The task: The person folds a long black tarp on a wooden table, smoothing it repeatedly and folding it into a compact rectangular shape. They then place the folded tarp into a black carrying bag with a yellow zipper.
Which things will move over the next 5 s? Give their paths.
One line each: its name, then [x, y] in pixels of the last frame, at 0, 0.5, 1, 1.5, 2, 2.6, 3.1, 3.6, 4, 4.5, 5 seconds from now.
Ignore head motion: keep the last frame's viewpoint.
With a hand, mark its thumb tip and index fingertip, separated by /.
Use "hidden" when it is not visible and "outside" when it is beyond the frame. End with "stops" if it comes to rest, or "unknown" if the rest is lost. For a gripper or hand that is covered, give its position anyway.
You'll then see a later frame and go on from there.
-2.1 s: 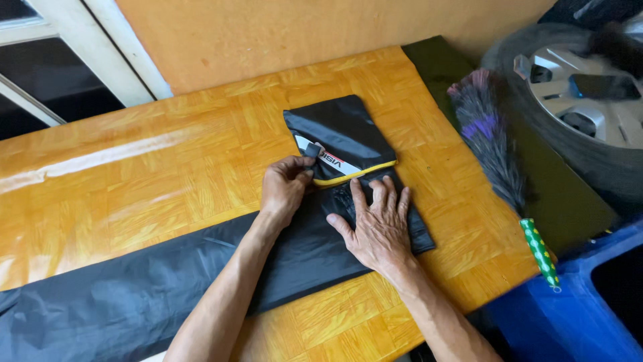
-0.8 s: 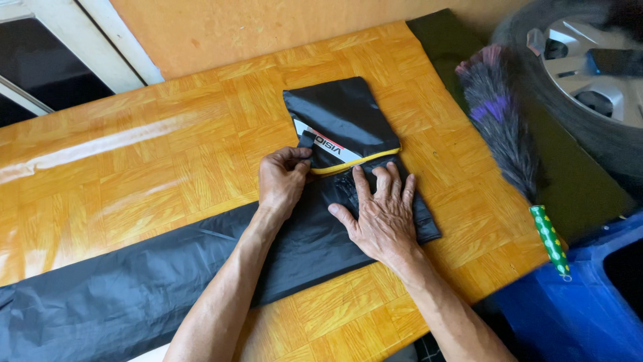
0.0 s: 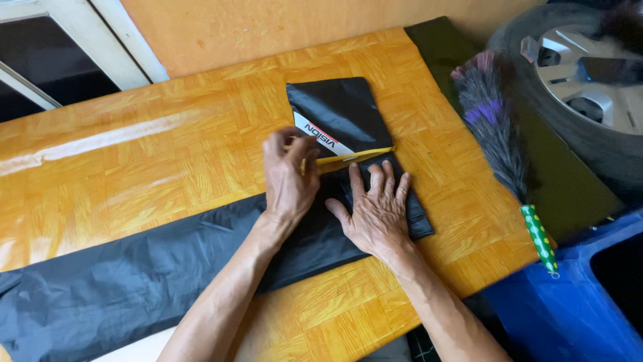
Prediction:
black tarp: [201, 269] [189, 274] [182, 275] [181, 276] [180, 275] [141, 290] [140, 290] [144, 286] [135, 283] [169, 271] [238, 225]
left hand: [315, 154]/[318, 147] [333, 200]/[324, 196] [331, 220]/[338, 188] [337, 243]/[332, 189] [336, 245]/[329, 190] [269, 169]/[287, 173] [273, 210]/[253, 198] [261, 213]/[253, 185] [253, 215]/[243, 174] [279, 229]/[270, 199] [339, 204]/[327, 175]
right hand: [328, 204]/[354, 167] [332, 212]/[353, 169] [378, 208]/[408, 173] [384, 213]/[398, 190] [389, 225]/[379, 206] [307, 240]/[311, 222] [272, 277]/[270, 231] [287, 224]/[300, 192] [251, 253]/[272, 202] [284, 246]/[303, 196] [342, 217]/[359, 174]

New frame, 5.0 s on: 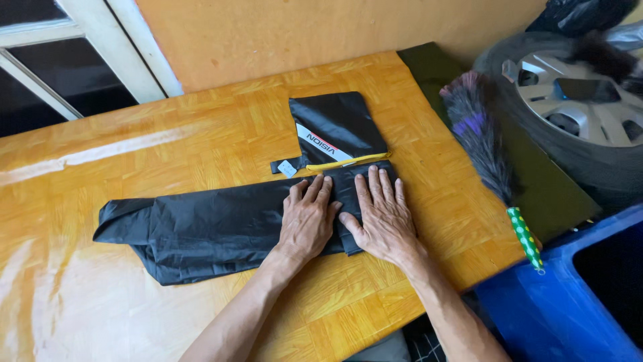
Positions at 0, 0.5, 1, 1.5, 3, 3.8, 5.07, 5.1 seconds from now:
black tarp: [246, 223] [249, 224] [259, 224] [259, 226] [258, 225] [260, 227] [246, 221] [247, 221]
left hand: [339, 205]/[329, 178] [337, 206]/[331, 180] [338, 207]/[330, 181] [337, 207]/[330, 181] [334, 216]/[337, 184] [334, 218]/[336, 184] [352, 216]/[334, 181] [353, 216]/[334, 181]
right hand: [342, 217]/[358, 178] [338, 219]/[352, 179] [380, 157]/[386, 165] [381, 166]/[385, 170] [381, 163]/[391, 166] [378, 155]/[386, 154] [372, 190]/[390, 163] [364, 188]/[377, 163]

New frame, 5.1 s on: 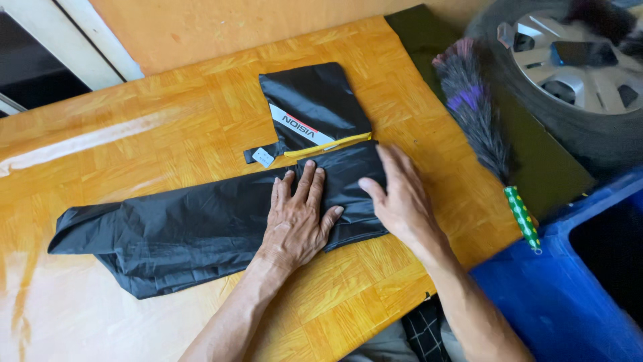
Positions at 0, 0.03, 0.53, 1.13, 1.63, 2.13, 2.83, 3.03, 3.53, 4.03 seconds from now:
black tarp: [226, 223] [227, 223] [228, 232] [223, 236] [196, 279] [193, 278] [194, 277] [197, 279] [202, 278] [224, 270]
left hand: [342, 209]/[320, 172] [343, 210]/[321, 172] [335, 212]/[312, 172] [337, 230]/[313, 179] [303, 263]/[290, 213] [302, 261]/[290, 212] [308, 272]/[276, 221] [310, 279]/[278, 225] [309, 282]/[280, 233] [229, 282]/[171, 250]
right hand: [362, 179]/[380, 148] [353, 178]/[367, 149] [331, 187]/[337, 155] [316, 208]/[334, 161] [295, 244]/[312, 190] [298, 243]/[320, 181] [291, 246]/[288, 199] [296, 238]/[287, 200] [288, 235]/[284, 199] [288, 239]/[283, 201]

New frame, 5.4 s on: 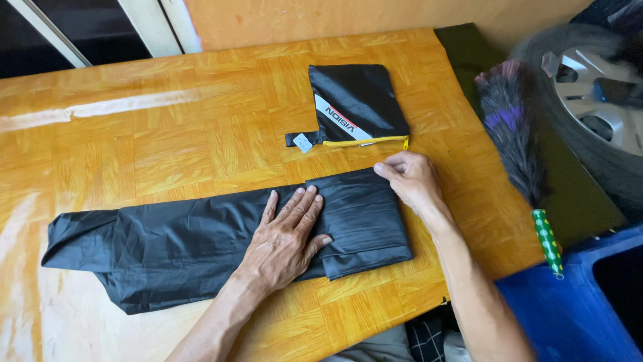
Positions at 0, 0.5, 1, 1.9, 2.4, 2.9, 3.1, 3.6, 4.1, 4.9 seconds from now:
black tarp: [236, 241] [235, 242] [229, 243] [253, 242] [247, 242] [253, 238] [287, 230] [311, 231] stops
left hand: [331, 238]/[322, 195] [331, 239]/[323, 197] [328, 241]/[320, 198] [217, 256]/[149, 234] [180, 289]/[110, 293] [211, 258]/[183, 250] [217, 274]/[210, 230] [225, 289]/[260, 226] [306, 222]/[294, 215] [301, 242]/[332, 203]
right hand: [377, 162]/[385, 159] [368, 170]/[381, 149] [321, 216]/[323, 181] [318, 220]/[322, 184] [318, 221]/[322, 184] [318, 221]/[323, 185] [318, 223]/[324, 187] [323, 225]/[333, 198] [313, 253]/[328, 184] [325, 223]/[328, 176]

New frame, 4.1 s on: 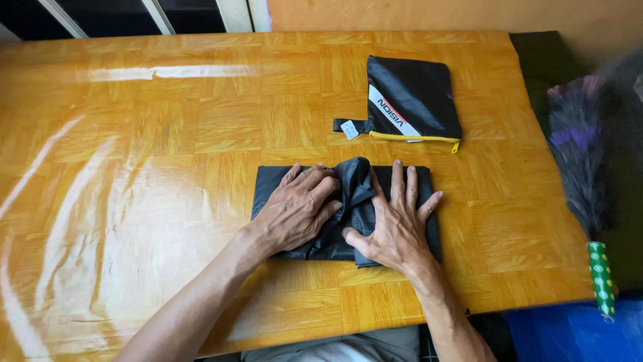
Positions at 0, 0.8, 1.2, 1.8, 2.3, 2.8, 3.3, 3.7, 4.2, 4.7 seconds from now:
left hand: [342, 203]/[331, 195] [333, 223]/[370, 191] [337, 225]/[369, 193] [350, 222]/[364, 171] [360, 233]/[360, 179] [361, 230]/[359, 178] [358, 231]/[357, 179] [356, 229]/[356, 179] [348, 215]/[351, 162] [287, 201]/[238, 167]
right hand: [342, 235]/[370, 172] [361, 208]/[372, 163] [373, 196]/[366, 166] [364, 200]/[363, 170] [364, 198]/[394, 164] [363, 199]/[403, 168] [362, 198]/[406, 167] [407, 185]/[452, 154] [348, 213]/[353, 172] [346, 211]/[355, 172]

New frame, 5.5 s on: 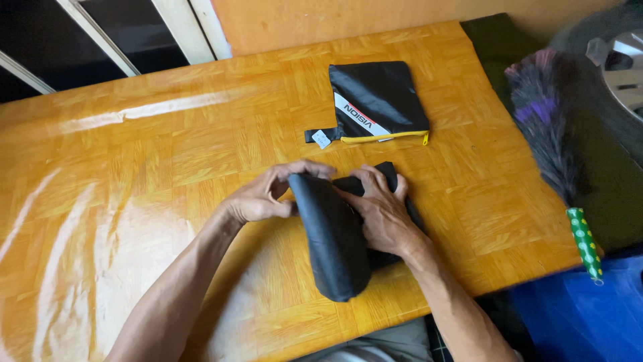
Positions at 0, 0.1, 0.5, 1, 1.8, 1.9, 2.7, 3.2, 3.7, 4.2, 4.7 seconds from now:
black tarp: [347, 229] [351, 232] [360, 217] [369, 224] [375, 231] [371, 227] [298, 196] [290, 175] [252, 149] [281, 181] [287, 185]
left hand: [308, 213]/[329, 176] [314, 218]/[332, 186] [338, 182]/[336, 185] [362, 186]/[341, 193] [377, 195]/[342, 177] [371, 194]/[332, 170] [306, 206]/[273, 172] [301, 197]/[258, 150] [279, 203]/[251, 157] [275, 188]/[261, 164] [271, 194]/[262, 173]
right hand: [354, 215]/[330, 198] [356, 215]/[330, 200] [365, 173]/[346, 167] [409, 181]/[382, 206] [361, 161]/[377, 191] [360, 159]/[376, 183] [329, 175]/[335, 159] [311, 109]/[319, 130] [273, 201]/[264, 166] [302, 169]/[321, 127] [309, 179]/[336, 151]

